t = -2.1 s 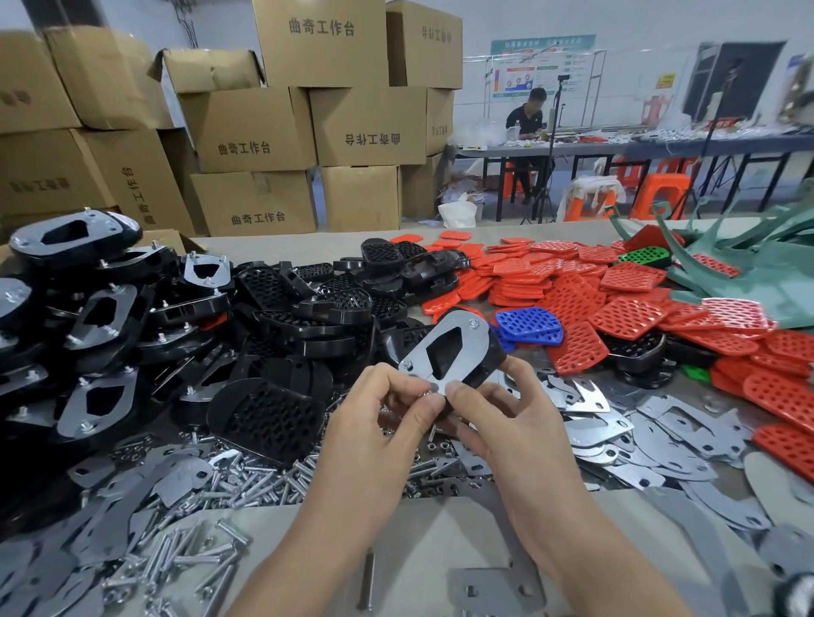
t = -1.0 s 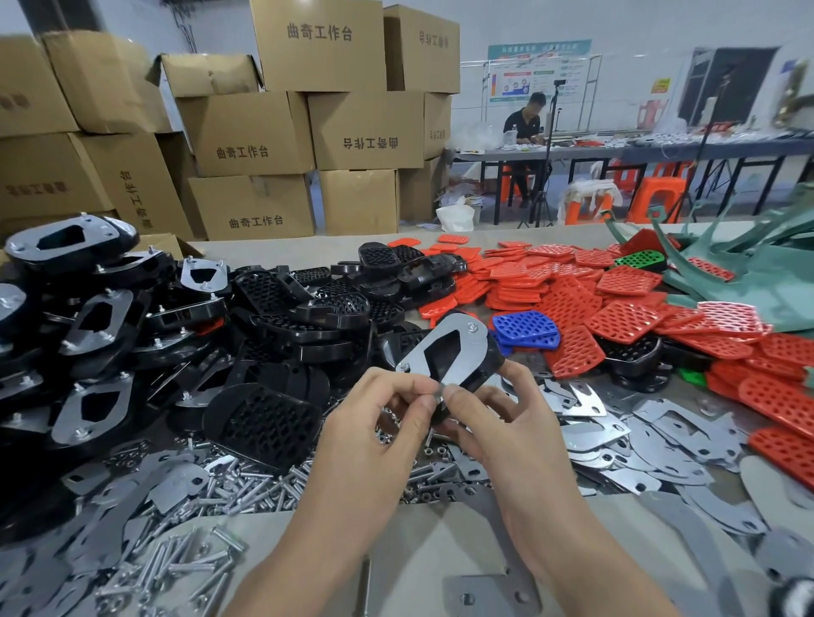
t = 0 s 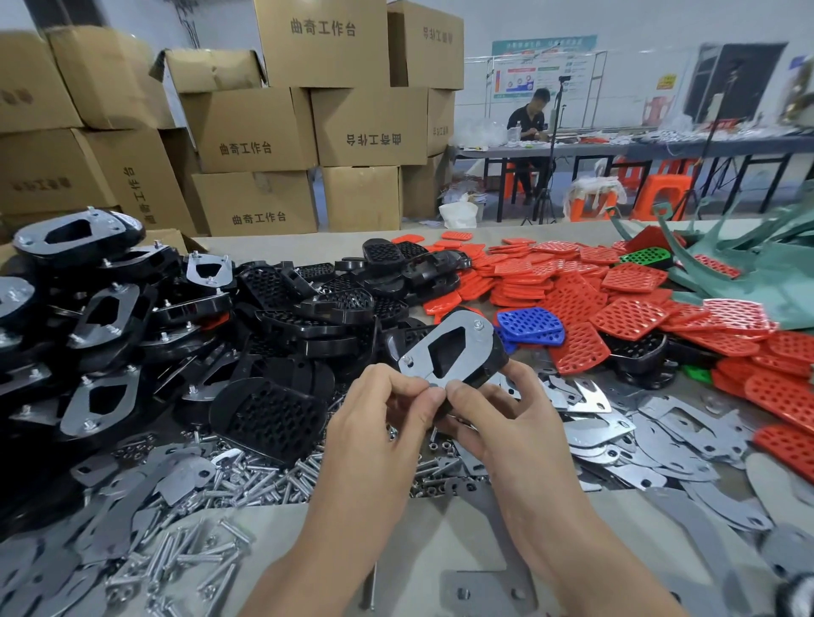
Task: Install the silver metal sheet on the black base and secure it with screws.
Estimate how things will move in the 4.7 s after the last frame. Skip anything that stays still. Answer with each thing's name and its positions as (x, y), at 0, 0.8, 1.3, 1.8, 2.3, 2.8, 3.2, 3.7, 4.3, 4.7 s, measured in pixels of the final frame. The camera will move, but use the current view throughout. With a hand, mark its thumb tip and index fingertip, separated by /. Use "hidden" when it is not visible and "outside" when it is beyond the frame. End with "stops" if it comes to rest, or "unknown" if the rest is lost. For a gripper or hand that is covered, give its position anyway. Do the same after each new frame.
black base with silver metal plate: (453, 351) (457, 350) (457, 351) (465, 350) (460, 349) (467, 346) (475, 339) (474, 339) (470, 343) (462, 345)
left hand: (438, 394)/(430, 399) (437, 388)/(450, 387) (440, 393)/(435, 398) (433, 392)/(452, 370) (439, 388)/(431, 400) (431, 391)/(444, 375) (445, 382)/(441, 399) (434, 388)/(449, 382) (427, 396)/(441, 371) (423, 399)/(446, 376)
right hand: (446, 390)/(462, 361) (446, 387)/(471, 363) (448, 389)/(470, 366) (457, 382)/(479, 363) (451, 384)/(475, 367) (453, 380)/(486, 365) (448, 384)/(496, 382) (442, 388)/(487, 379) (447, 387)/(485, 374) (435, 390)/(477, 377)

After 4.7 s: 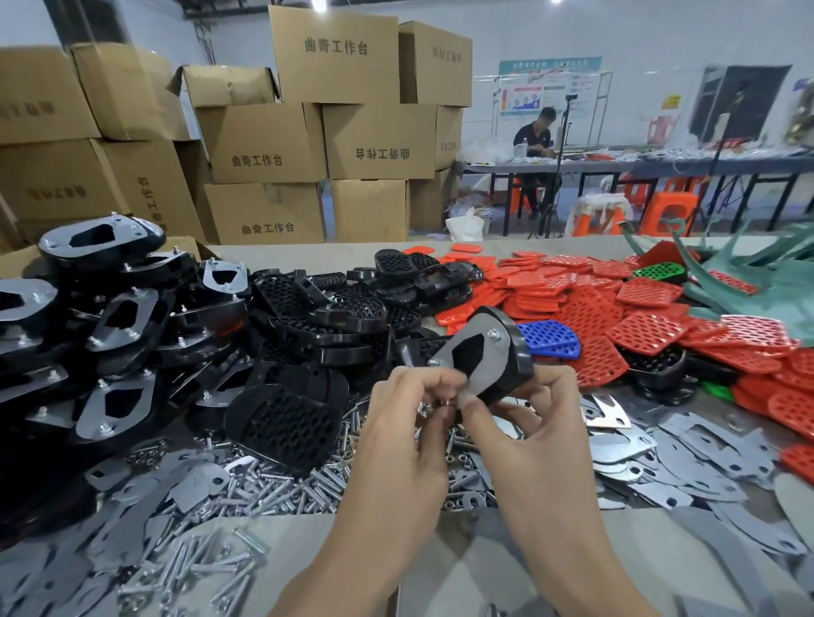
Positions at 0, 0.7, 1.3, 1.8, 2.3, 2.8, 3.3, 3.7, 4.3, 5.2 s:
black base with silver metal plate: (483, 355) (486, 353) (487, 353) (483, 353) (484, 353) (481, 353) (467, 355) (457, 375) (429, 390) (198, 254)
left hand: (442, 410)/(467, 386) (461, 398)/(457, 405) (449, 401)/(459, 388) (462, 406)/(457, 411) (445, 411)/(462, 405) (454, 399)/(457, 396) (461, 395)/(464, 417) (467, 412)/(455, 415) (436, 395)/(424, 422) (21, 191)/(63, 213)
right hand: (455, 400)/(500, 388) (460, 398)/(505, 387) (461, 397)/(506, 385) (461, 398)/(505, 386) (468, 403)/(511, 387) (466, 398)/(507, 384) (464, 403)/(499, 382) (472, 406)/(501, 373) (429, 412)/(464, 375) (119, 206)/(177, 195)

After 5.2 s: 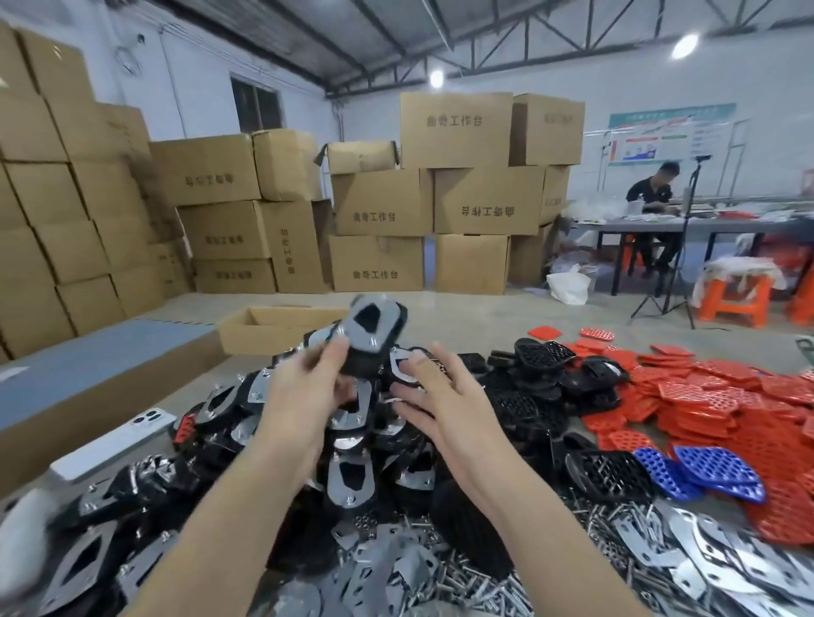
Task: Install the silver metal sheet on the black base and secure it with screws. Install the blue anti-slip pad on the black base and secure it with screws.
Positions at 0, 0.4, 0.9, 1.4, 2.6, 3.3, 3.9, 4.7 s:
black base with silver metal plate: (370, 333) (365, 316) (375, 333) stops
black perforated base: hidden hidden (518, 406) (550, 392) outside (718, 508) (717, 511) (705, 510)
blue anti-slip pad: (719, 469) (719, 469) (719, 469) (719, 469) (718, 467) (667, 508) (673, 509) (643, 496)
left hand: (347, 339)/(358, 348) (388, 332)/(391, 314) (519, 406)/(487, 418) (546, 372)/(543, 363) (713, 454)/(683, 435) (660, 502)/(657, 501) (665, 501)/(664, 499) (634, 469)/(640, 475)
right hand: (408, 357)/(423, 335) (547, 399)/(546, 377) (626, 430)/(631, 416) (670, 427)/(667, 401) outside (703, 536)/(706, 481) (707, 542)/(703, 484) (725, 521)/(685, 476)

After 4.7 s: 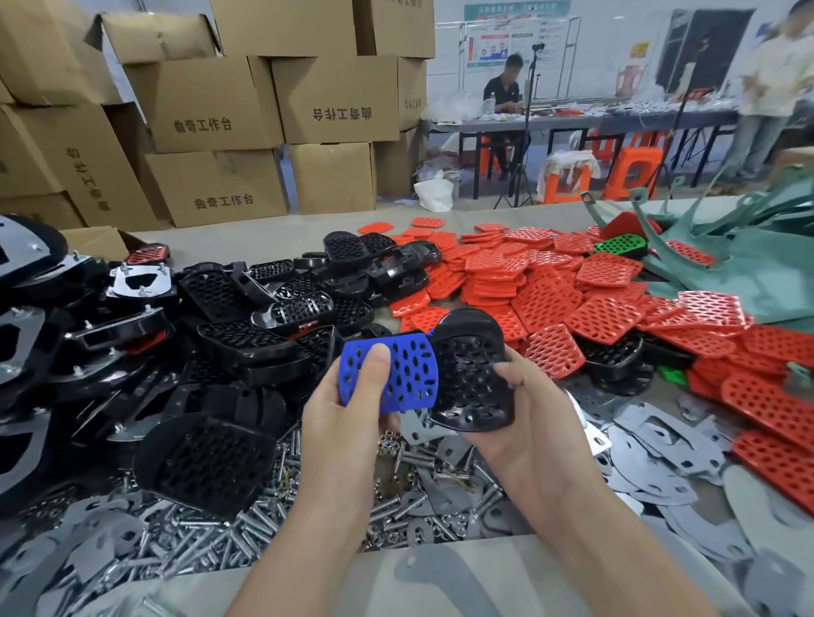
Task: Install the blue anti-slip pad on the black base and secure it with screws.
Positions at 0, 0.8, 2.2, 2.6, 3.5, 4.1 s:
black perforated base: (468, 370) (462, 374) (449, 355) (438, 370) (467, 374) (464, 376)
blue anti-slip pad: (389, 373) (379, 358) (449, 392) (441, 407) (456, 396) (454, 390)
left hand: (383, 344)/(393, 350) (370, 350)/(373, 352) (423, 367)/(418, 372) (412, 356)/(431, 357) (418, 346)/(442, 351) (415, 342)/(456, 351)
right hand: (481, 377)/(451, 339) (477, 359)/(452, 342) (467, 363)/(449, 335) (455, 365)/(431, 354) (472, 351)/(440, 364) (474, 353)/(455, 346)

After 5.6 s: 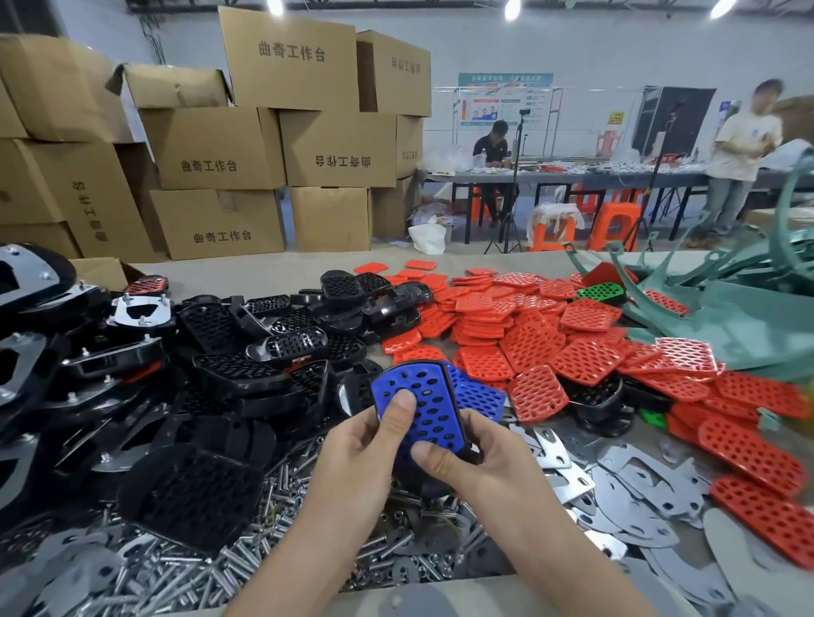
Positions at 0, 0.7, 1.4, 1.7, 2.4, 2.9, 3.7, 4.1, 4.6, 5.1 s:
black perforated base: (422, 430) (416, 432) (435, 462) (431, 466) (451, 447) (417, 422) (429, 393) (424, 394) (477, 380) (471, 385)
blue anti-slip pad: (418, 408) (413, 414) (434, 445) (430, 449) (450, 431) (416, 405) (428, 379) (423, 380) (480, 367) (474, 372)
left hand: (410, 398)/(438, 405) (398, 388)/(413, 384) (427, 404)/(438, 418) (420, 396)/(413, 429) (417, 399)/(461, 409) (381, 397)/(411, 422) (407, 421)/(423, 381) (400, 418)/(421, 387) (394, 449)/(397, 457) (382, 481)/(392, 452)
right hand: (413, 449)/(416, 436) (426, 420)/(409, 417) (437, 394)/(420, 408) (437, 403)/(414, 411) (458, 386)/(435, 418) (429, 404)/(410, 415) (434, 422)/(432, 383) (423, 428)/(428, 388) (466, 398)/(474, 375) (450, 412)/(471, 383)

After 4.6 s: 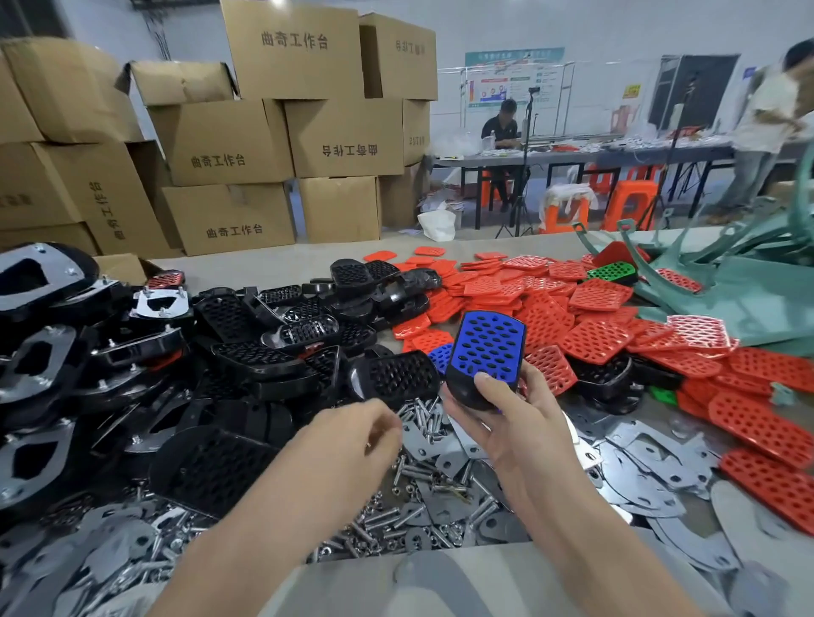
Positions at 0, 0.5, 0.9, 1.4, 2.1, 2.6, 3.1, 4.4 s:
black perforated base: (485, 360) (478, 364) (456, 381) (434, 389) (420, 394) (423, 394) (406, 398) (421, 394)
blue anti-slip pad: (487, 347) (481, 352) (456, 367) (429, 379) (413, 385) (417, 383) (401, 388) (406, 380)
left hand: (404, 427)/(408, 434) (394, 458)/(404, 431) (398, 417)/(402, 414) (405, 428)/(404, 434) (400, 430)/(400, 439) (408, 427)/(403, 422) (395, 425)/(393, 398) (415, 416)/(432, 415)
right hand: (474, 377)/(482, 355) (458, 392)/(478, 363) (437, 411)/(457, 372) (420, 423)/(432, 388) (421, 429)/(419, 389) (416, 429)/(421, 391) (411, 437)/(409, 399) (413, 421)/(427, 360)

